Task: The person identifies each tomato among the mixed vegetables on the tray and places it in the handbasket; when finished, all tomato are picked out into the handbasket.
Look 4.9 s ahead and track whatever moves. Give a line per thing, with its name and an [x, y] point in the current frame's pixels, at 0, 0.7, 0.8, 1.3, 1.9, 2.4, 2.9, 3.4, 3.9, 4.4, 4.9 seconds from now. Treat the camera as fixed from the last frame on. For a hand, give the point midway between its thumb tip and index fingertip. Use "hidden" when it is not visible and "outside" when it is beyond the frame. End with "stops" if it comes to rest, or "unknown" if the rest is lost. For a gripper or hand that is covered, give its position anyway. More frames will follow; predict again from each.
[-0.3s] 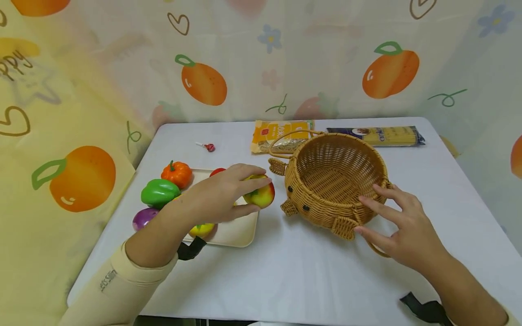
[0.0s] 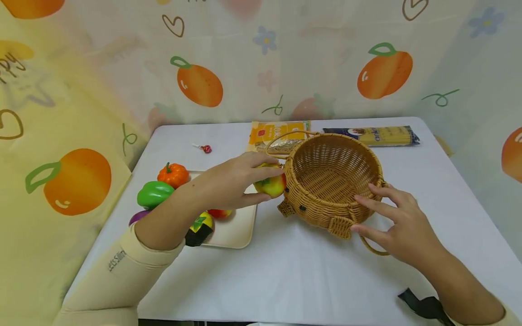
yellow-red tomato: [271, 180] [314, 168] [315, 169] [315, 177] [321, 172] [310, 192] stops
left hand: [273, 186] [316, 172] [319, 174] [318, 179] [320, 178] [284, 170] [239, 169] [225, 181] [221, 183] [217, 181] [220, 170]

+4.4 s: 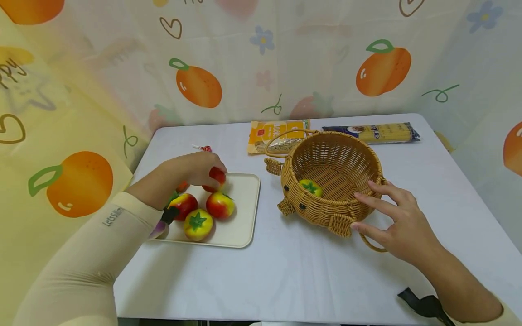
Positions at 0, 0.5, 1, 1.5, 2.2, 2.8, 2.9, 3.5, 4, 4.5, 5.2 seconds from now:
red tomato: [214, 179] [216, 170] [237, 165] [273, 154] [319, 165] [319, 168] [320, 168] [351, 187] stops
red-yellow tomato: [220, 205] [220, 205] [220, 205] [220, 205] [220, 205] [220, 205] [220, 205] [220, 205] [220, 205] [220, 205] [227, 187]
left hand: [218, 181] [220, 170] [240, 165] [274, 160] [318, 171] [319, 175] [319, 175] [305, 167] [278, 162] [251, 175] [233, 191]

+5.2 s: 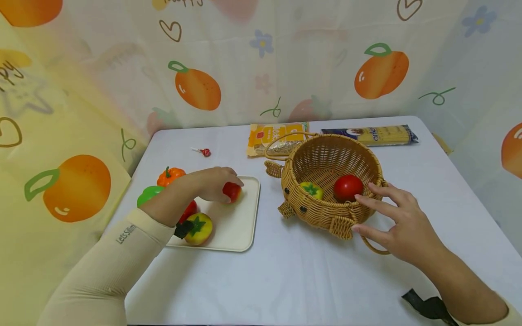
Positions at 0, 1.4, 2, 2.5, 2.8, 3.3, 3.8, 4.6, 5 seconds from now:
red-yellow tomato: [229, 190] [230, 183] [251, 169] [280, 161] [302, 157] [317, 168] [317, 172] [311, 171] [311, 171]
left hand: [233, 194] [231, 187] [250, 174] [279, 165] [299, 162] [314, 173] [317, 179] [296, 168] [257, 174]

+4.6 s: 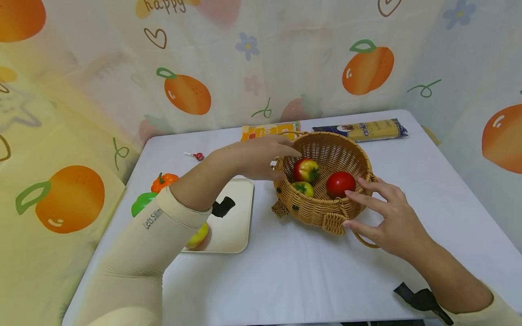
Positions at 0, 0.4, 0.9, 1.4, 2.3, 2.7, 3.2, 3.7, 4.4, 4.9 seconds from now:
yellow-red tomato: [196, 235] [196, 235] [196, 235] [193, 231] [197, 230] [207, 215] [237, 187] [272, 166] [307, 172] [308, 174]
left hand: [287, 168] [249, 176] [217, 198] [203, 226] [200, 232] [211, 219] [240, 192] [274, 172] [307, 176] [309, 178]

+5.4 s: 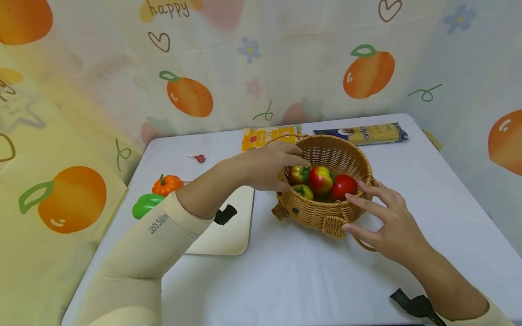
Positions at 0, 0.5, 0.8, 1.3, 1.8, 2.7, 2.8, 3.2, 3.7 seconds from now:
red-yellow tomato: [181, 217] [181, 217] [181, 217] [181, 217] [180, 220] [204, 204] [210, 200] [237, 184] [272, 167]
left hand: [294, 178] [253, 185] [228, 197] [194, 214] [186, 223] [208, 209] [214, 205] [241, 191] [273, 175]

